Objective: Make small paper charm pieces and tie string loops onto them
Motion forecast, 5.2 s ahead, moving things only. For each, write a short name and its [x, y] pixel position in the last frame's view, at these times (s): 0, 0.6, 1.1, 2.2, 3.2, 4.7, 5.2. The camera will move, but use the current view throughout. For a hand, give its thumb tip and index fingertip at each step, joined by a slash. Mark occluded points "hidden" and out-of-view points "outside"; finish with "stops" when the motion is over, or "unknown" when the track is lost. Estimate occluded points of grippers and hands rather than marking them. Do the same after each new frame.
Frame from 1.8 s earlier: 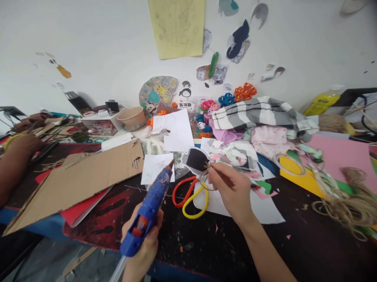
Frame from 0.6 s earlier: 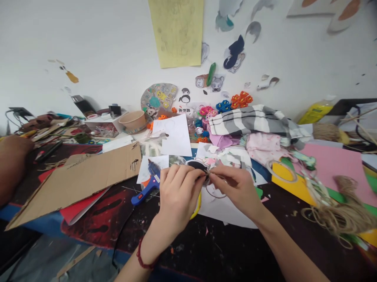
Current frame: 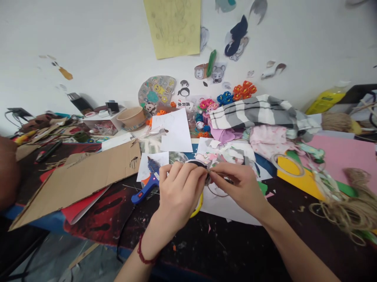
black and white paper charm with string loop: [199, 167] [199, 180] [200, 188] [205, 199] [228, 186] [229, 190] [226, 189]
left hand: [203, 173]/[205, 174] [204, 173]/[203, 174] [207, 181]/[206, 173] [204, 180]/[193, 170] [232, 173]/[228, 173] [231, 179]/[231, 177] [229, 179]/[229, 180]
right hand: [210, 175]/[208, 179] [211, 179]/[209, 185] [211, 180]/[210, 188] [214, 186]/[216, 195] [230, 172]/[231, 179] [233, 178]/[234, 185] [231, 180]/[232, 185]

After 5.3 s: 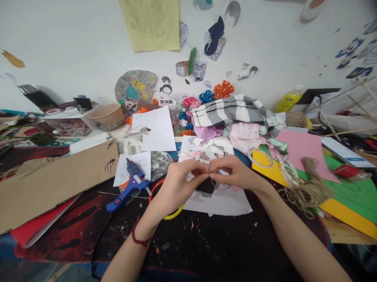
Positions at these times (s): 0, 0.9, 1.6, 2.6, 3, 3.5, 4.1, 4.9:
black and white paper charm with string loop: [206, 186] [205, 180] [202, 169] [199, 164] [200, 169] [202, 171] [198, 169] [198, 171]
left hand: [208, 174]/[209, 175] [204, 171]/[207, 170] [203, 166]/[204, 163] [195, 161]/[196, 158] [196, 164]/[200, 158] [197, 166]/[203, 162] [192, 162]/[199, 158] [192, 163]/[199, 160]
right hand: [210, 175]/[212, 181] [210, 172]/[209, 177] [211, 169]/[208, 169] [213, 165]/[210, 159] [233, 148]/[228, 136] [231, 149]/[229, 145] [216, 159]/[214, 147] [219, 162]/[215, 153]

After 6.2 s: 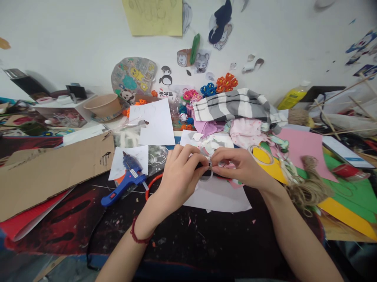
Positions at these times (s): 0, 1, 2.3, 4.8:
black and white paper charm with string loop: [204, 169] [203, 157] [125, 149] [174, 155]
left hand: [206, 165]/[206, 164] [190, 153]/[187, 153] [122, 190]/[121, 177] unknown
right hand: [212, 169]/[214, 170] [216, 157]/[217, 159] [136, 149]/[141, 152] [189, 161]/[187, 161]

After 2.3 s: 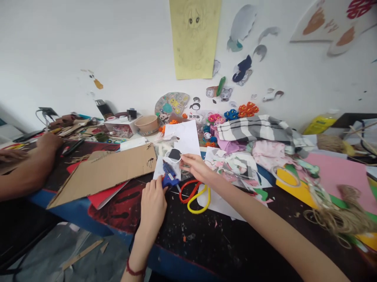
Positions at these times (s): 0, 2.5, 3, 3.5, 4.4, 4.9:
blue hot glue gun: [168, 177] hidden hidden hidden [178, 177] [178, 177]
black and white paper charm with string loop: [174, 155] [209, 163] [209, 162] [212, 161] [209, 166] [209, 166]
right hand: [182, 156]/[182, 159] [221, 169]/[219, 169] [220, 169]/[219, 169] [223, 165]/[221, 164] [218, 171]/[217, 170] [218, 170]/[217, 169]

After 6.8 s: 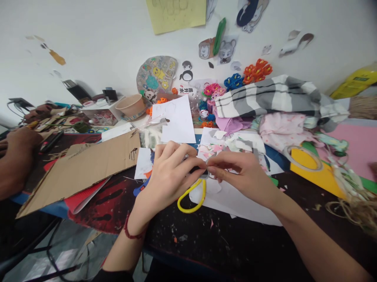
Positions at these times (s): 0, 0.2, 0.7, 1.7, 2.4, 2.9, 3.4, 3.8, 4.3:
black and white paper charm with string loop: [199, 170] [199, 170] [201, 169] [204, 168] [245, 82] outside outside [347, 3] [355, 5]
left hand: [203, 169]/[204, 165] [203, 168]/[205, 165] [205, 167]/[207, 163] [207, 165]/[209, 163] [252, 92]/[248, 108] [365, 0]/[334, 46] [367, 13]/[333, 50] unknown
right hand: [209, 170]/[207, 171] [210, 171]/[207, 171] [212, 170]/[210, 169] [216, 168]/[213, 167] [269, 104]/[264, 102] unknown

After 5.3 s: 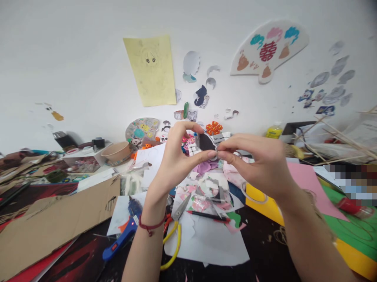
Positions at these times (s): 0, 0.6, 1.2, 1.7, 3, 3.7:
black and white paper charm with string loop: [207, 144] [209, 147] [212, 152] [219, 152] [213, 147] [211, 145]
left hand: [218, 151]/[204, 134] [220, 153]/[206, 137] [222, 156]/[218, 147] [224, 152]/[226, 151] [222, 152]/[218, 155] [213, 146]/[217, 149]
right hand: [221, 150]/[220, 156] [223, 154]/[225, 161] [226, 154]/[226, 156] [227, 154]/[228, 156] [222, 152]/[222, 153] [220, 150]/[217, 149]

